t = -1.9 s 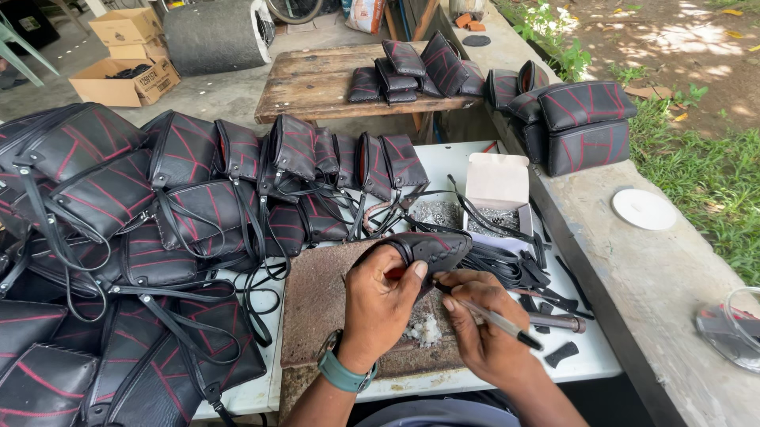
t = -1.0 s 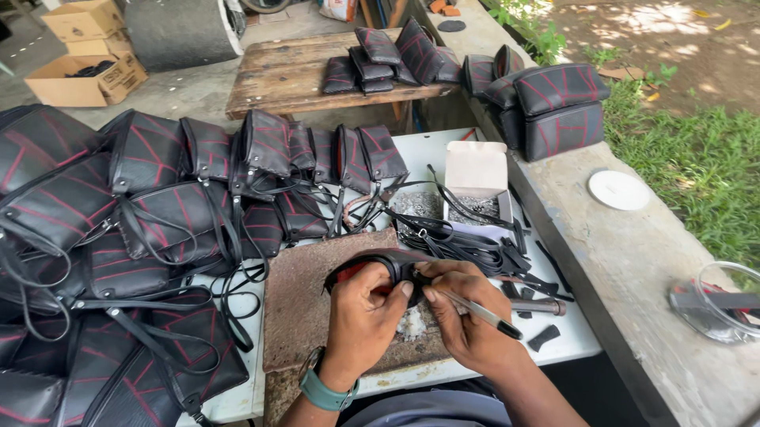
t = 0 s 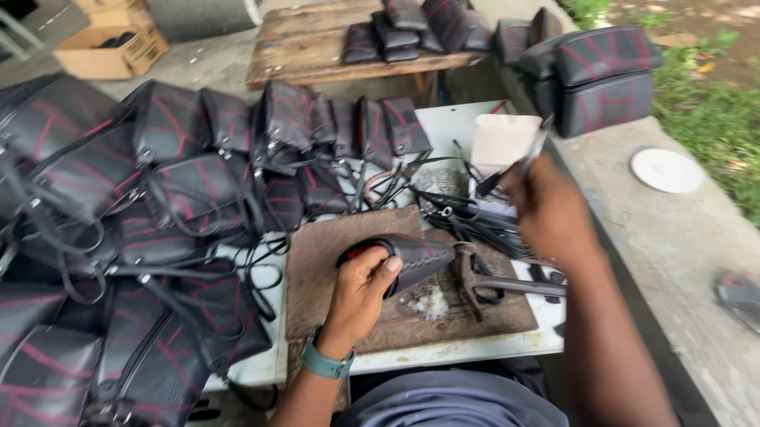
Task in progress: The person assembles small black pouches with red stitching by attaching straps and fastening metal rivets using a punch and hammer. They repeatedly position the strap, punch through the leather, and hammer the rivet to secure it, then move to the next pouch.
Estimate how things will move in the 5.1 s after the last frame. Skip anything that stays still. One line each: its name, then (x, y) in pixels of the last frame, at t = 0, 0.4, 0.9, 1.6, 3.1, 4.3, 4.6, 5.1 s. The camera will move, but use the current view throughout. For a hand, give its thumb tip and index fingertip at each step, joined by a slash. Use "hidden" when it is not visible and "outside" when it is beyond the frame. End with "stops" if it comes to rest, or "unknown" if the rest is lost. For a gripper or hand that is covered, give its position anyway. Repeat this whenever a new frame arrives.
black pouch with red stitching: (401, 260) (382, 251) (375, 257) (400, 379) (495, 332) (283, 416) (287, 408) (302, 406)
pen with black cap: (534, 148) (507, 148) hidden hidden hidden (458, 181) stops
thin metal punch: hidden hidden hidden hidden (552, 224) (302, 281) (301, 284) (296, 294)
brown square punching mat: (338, 273) (338, 273) (338, 273) (338, 273) (338, 273) (330, 326) (325, 324) (315, 326)
small black leather tab: (489, 185) (511, 182) hidden hidden hidden hidden hidden hidden
left hand: (397, 261)/(396, 272) (357, 251)/(371, 246) (346, 253)/(359, 250) (389, 349)/(408, 354) (557, 237)/(556, 230) (311, 321)/(309, 283) (310, 320)/(308, 285) (305, 303)/(302, 276)
right hand: (513, 187)/(515, 178) (513, 172)/(519, 169) (464, 242)/(464, 185) outside/(406, 422) (500, 390)/(498, 352) outside/(275, 425) outside/(289, 422) outside/(308, 407)

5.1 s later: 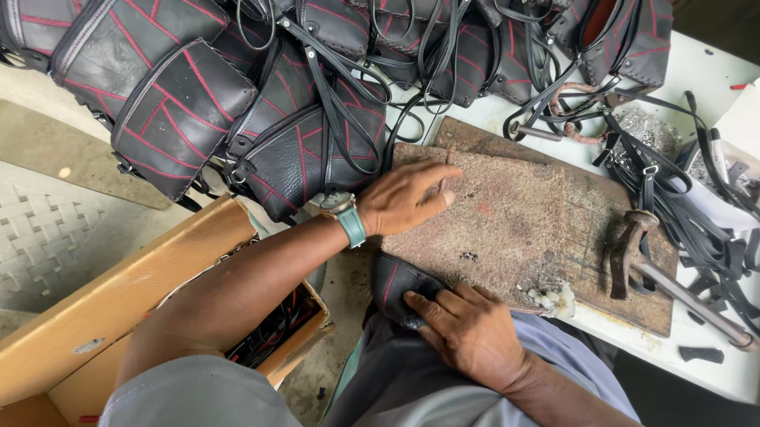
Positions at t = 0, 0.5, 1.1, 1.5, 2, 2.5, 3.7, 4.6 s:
black pouch with red stitching: (404, 288) (404, 287) (407, 295) (410, 295) (418, 300) (422, 298) (412, 304) (409, 300)
claw hammer: (671, 285) (671, 285) (671, 285) (671, 285) (655, 268) (729, 234) (459, 271) (578, 233)
thin metal punch: (444, 180) (434, 198) (392, 242) (399, 249) (409, 257) (404, 258) (399, 269) (398, 252)
left hand: (451, 195)/(459, 166) (437, 207)/(437, 156) (408, 260)/(398, 248) (412, 267)/(402, 254) (415, 275)/(407, 265) (414, 275)/(409, 267) (408, 281)/(402, 266) (411, 269)/(399, 261)
right hand: (426, 334)/(412, 293) (420, 332)/(410, 293) (417, 331)/(410, 296) (415, 327)/(413, 295) (643, 285)/(671, 277) (694, 263)/(697, 256) (509, 273)/(493, 240) (591, 256)/(585, 220)

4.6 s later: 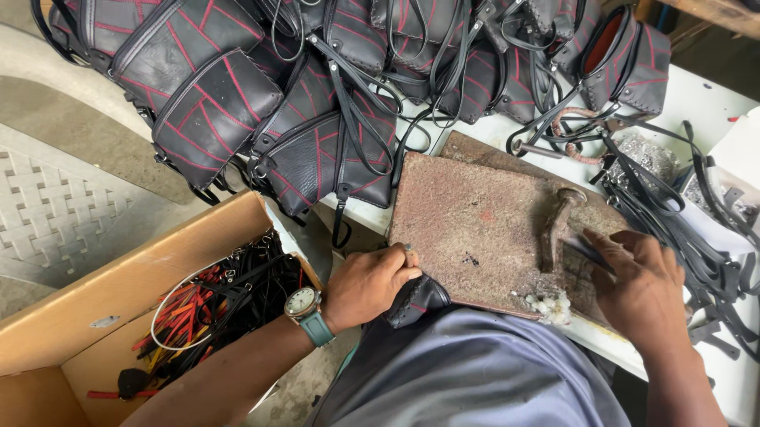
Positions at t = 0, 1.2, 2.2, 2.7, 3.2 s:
black pouch with red stitching: (416, 300) (408, 273) (405, 294) stops
claw hammer: (582, 246) (630, 276) (630, 276) (630, 276) (642, 256)
thin metal punch: (407, 253) (422, 291) (382, 240) (397, 255) (400, 260)
left hand: (420, 270)/(408, 262) (427, 317)/(407, 307) (403, 255)/(396, 249) (411, 270)/(404, 261) (407, 278)/(401, 267)
right hand: (594, 270)/(590, 234) (428, 281)/(441, 277) (428, 290)/(437, 285) (520, 265)/(515, 248) (643, 280)/(658, 268)

